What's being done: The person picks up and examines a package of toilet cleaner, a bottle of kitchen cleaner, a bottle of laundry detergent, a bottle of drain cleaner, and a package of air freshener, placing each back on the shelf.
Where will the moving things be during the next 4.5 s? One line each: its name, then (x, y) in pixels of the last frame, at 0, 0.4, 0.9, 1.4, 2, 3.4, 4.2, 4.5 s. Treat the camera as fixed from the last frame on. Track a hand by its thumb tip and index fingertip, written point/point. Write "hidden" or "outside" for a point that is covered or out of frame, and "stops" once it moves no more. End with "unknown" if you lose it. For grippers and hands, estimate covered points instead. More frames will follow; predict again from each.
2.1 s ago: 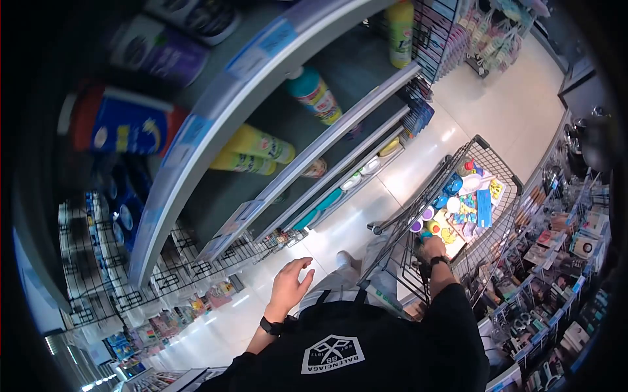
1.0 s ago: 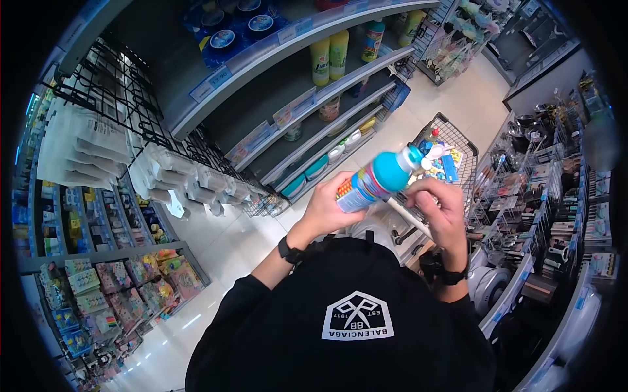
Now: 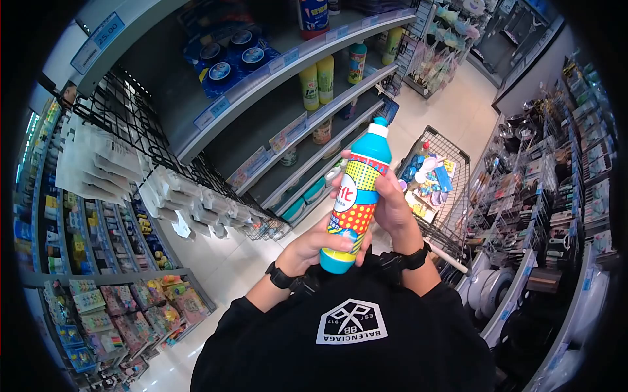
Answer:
teal dish soap bottle with colorful label: (356, 198) (365, 174) (369, 194) (375, 172) (374, 167) (401, 132) (400, 57) (368, 55)
left hand: (349, 245)/(368, 217) (371, 220)/(354, 190) (339, 185)/(381, 207) (383, 215)/(371, 185) (386, 197)/(379, 182) (413, 147)/(396, 131) (391, 131)/(386, 127) (383, 126)/(377, 122)
right hand: (370, 180)/(346, 159) (346, 183)/(359, 162) (383, 153)/(359, 161) (366, 164)/(392, 141) (376, 148)/(392, 134) (417, 113)/(408, 112) (399, 49)/(407, 50) (367, 50)/(376, 46)

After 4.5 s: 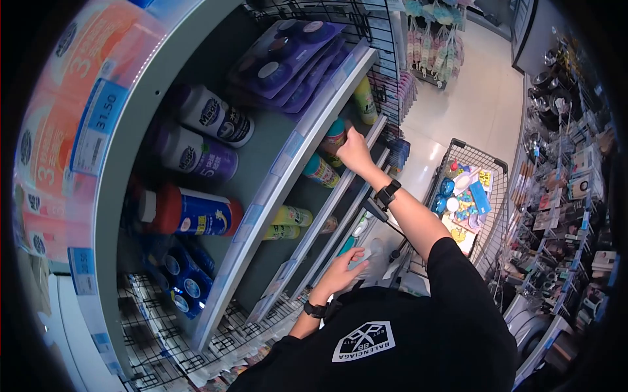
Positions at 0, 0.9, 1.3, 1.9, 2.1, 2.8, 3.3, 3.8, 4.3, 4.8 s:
yellow dish soap bottle with red cap: (437, 242) (437, 242) (437, 242) (437, 242) (435, 242) (439, 247) (403, 324) (347, 379) (352, 388) (361, 372)
left hand: (367, 264)/(363, 249) (366, 262)/(364, 254) (381, 274)/(376, 263) (385, 289)/(378, 282) (379, 296)/(372, 290) (365, 329)/(360, 318) (342, 370)/(336, 358) outside outside outside
right hand: (325, 145)/(338, 125) (318, 147)/(319, 130) (445, 189)/(441, 187) (436, 246)/(439, 246) (432, 246)/(435, 246) (435, 258)/(445, 251) (400, 366)/(413, 354) outside outside outside

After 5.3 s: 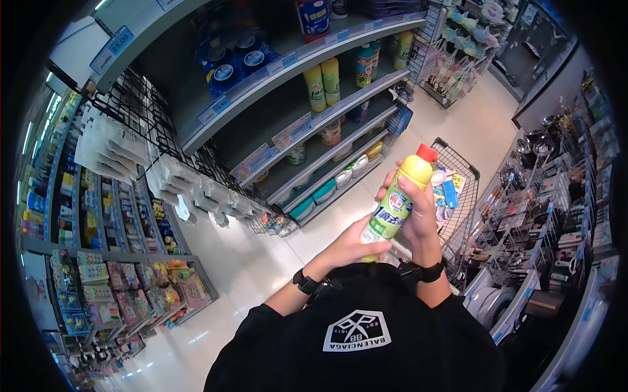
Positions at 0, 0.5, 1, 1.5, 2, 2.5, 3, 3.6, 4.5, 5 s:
yellow dish soap bottle with red cap: (397, 203) (396, 166) (413, 131) (403, 118) (407, 60) (394, 54) stops
blue pump bottle of detergent: (417, 179) (417, 179) (417, 179) (417, 179) (417, 179) (417, 179) (417, 179) (417, 179) (418, 176) (442, 175)
left hand: (389, 244)/(391, 227) (386, 157)/(407, 176) (400, 139)/(415, 156) (404, 139)/(400, 132) (359, 138)/(349, 131) (333, 163)/(321, 158) (341, 167)/(331, 161) (366, 164)/(362, 157) (364, 231)/(356, 231) (365, 230)/(359, 224)
right hand: (407, 181)/(399, 166) (398, 132)/(386, 136) (430, 115)/(423, 111) (404, 114)/(403, 106) (398, 58)/(408, 54) (392, 55)/(398, 48) (393, 55)/(403, 50) (445, 165)/(449, 166) (425, 163)/(428, 163) (443, 165)/(447, 161)

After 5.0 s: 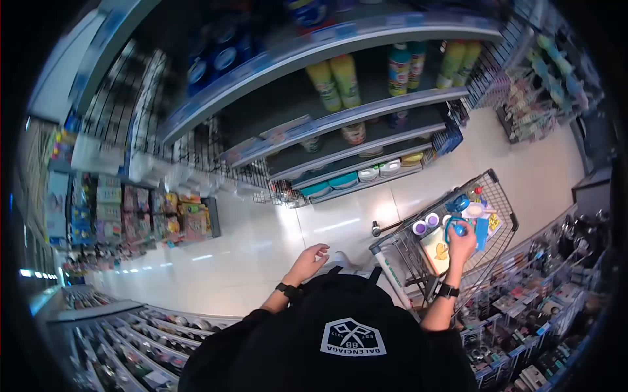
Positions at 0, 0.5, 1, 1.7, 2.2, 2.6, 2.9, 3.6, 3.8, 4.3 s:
blue pump bottle of detergent: (455, 229) (304, 298) (238, 293) (251, 268) (235, 267) (226, 273) (238, 257) (304, 273) (333, 280) (338, 262)
left hand: (327, 256)/(326, 247) (313, 306)/(290, 279) (226, 313)/(235, 277) (215, 268)/(229, 248) (202, 257)/(228, 247) (206, 262)/(232, 248) (205, 255)/(229, 237) (215, 308)/(247, 279) (218, 302)/(246, 272) (300, 315)/(312, 271)
right hand: (451, 228)/(459, 225) (295, 317)/(297, 303) (263, 304)/(267, 285) (248, 312)/(255, 284) (233, 309)/(241, 286) (236, 310)/(242, 296) (237, 301)/(248, 273) (332, 298)/(278, 269) (343, 290)/(289, 285) (325, 307)/(338, 254)

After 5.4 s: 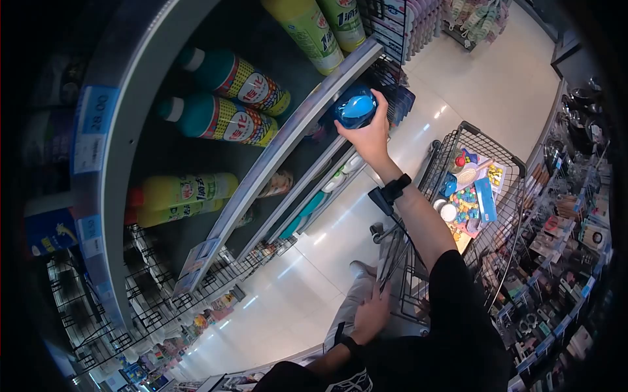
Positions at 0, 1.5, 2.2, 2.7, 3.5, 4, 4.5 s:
blue pump bottle of detergent: (448, 184) (422, 169) (396, 303) (258, 361) (229, 375) (225, 379) (215, 366)
left hand: (386, 307)/(386, 282) (394, 297)/(393, 287) (384, 339)/(366, 308) outside outside outside outside
right hand: (339, 124)/(375, 89) (425, 174)/(432, 166) (382, 377)/(384, 365) outside outside outside outside

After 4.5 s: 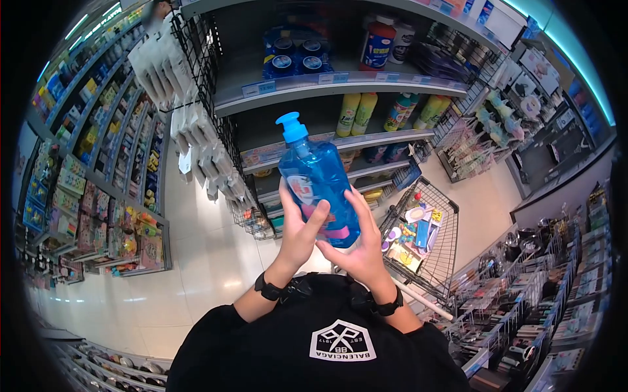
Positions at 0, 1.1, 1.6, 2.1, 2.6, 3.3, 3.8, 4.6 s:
blue pump bottle of detergent: (318, 187) (355, 184) (389, 199) (417, 199) (431, 159) (419, 150) (418, 144) hidden
left hand: (323, 203)/(302, 172) (363, 237)/(359, 202) (372, 187)/(382, 163) (393, 209)/(399, 182) (388, 253)/(378, 239) (377, 255)/(375, 247) (377, 257)/(377, 247) (383, 252)/(385, 244)
right hand: (323, 240)/(349, 191) (350, 222)/(386, 161) (387, 220)/(411, 187) (416, 199)/(435, 189) (425, 164)/(437, 153) (413, 154)/(423, 147) (413, 149)/(422, 144) (395, 151)/(401, 139)

